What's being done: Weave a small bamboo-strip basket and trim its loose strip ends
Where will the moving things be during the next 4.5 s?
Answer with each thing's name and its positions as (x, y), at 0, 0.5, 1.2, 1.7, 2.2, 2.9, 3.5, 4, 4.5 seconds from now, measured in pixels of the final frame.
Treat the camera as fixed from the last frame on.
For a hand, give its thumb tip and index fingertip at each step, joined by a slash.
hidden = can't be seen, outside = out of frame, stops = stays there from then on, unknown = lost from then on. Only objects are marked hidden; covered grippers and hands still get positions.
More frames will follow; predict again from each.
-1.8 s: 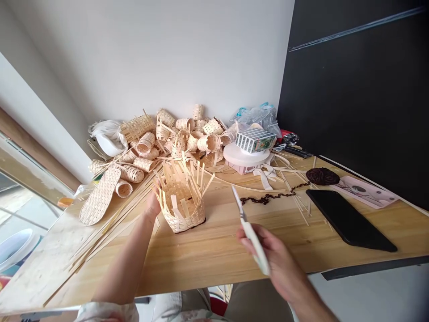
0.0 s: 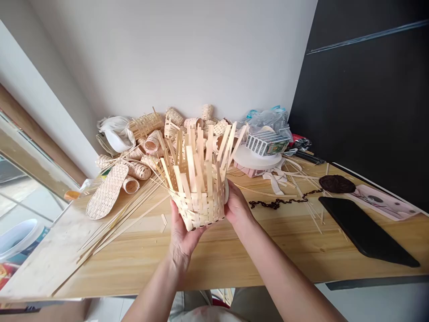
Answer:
unfinished woven bamboo basket: (198, 186) (207, 196) (184, 183) (179, 183) (178, 185) (186, 194) (188, 195) (187, 198) (176, 201)
white-handled scissors: (227, 191) (232, 187) (238, 183) (231, 210) (222, 209) (225, 206) (228, 208) (226, 212) hidden
left hand: (173, 197)/(191, 188) (188, 213)/(191, 186) (167, 197)/(176, 190) (169, 198)/(172, 188) (171, 200)/(173, 190) (179, 203)/(180, 195) (181, 205)/(183, 197) (177, 205)/(184, 201) (163, 219)/(165, 199)
right hand: (214, 182)/(216, 180) (214, 189)/(210, 191) (225, 188)/(235, 184) (229, 212)/(224, 192) (224, 210)/(213, 195) (230, 207)/(216, 193) (231, 208)/(218, 195) (226, 210)/(216, 201) unknown

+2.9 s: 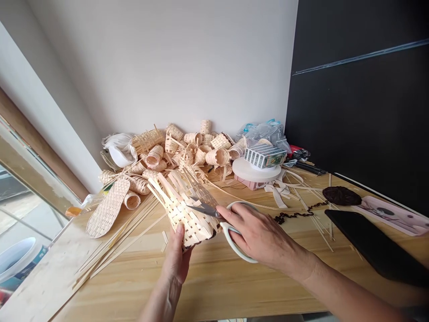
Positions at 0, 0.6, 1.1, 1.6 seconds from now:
unfinished woven bamboo basket: (186, 209) (188, 210) (188, 214) (177, 217)
left hand: (180, 220)/(181, 211) (182, 221)/(184, 213) (178, 222)/(185, 217) (163, 237)/(166, 215)
right hand: (231, 224)/(216, 209) (233, 225)/(218, 211) (227, 227)/(217, 218) unknown

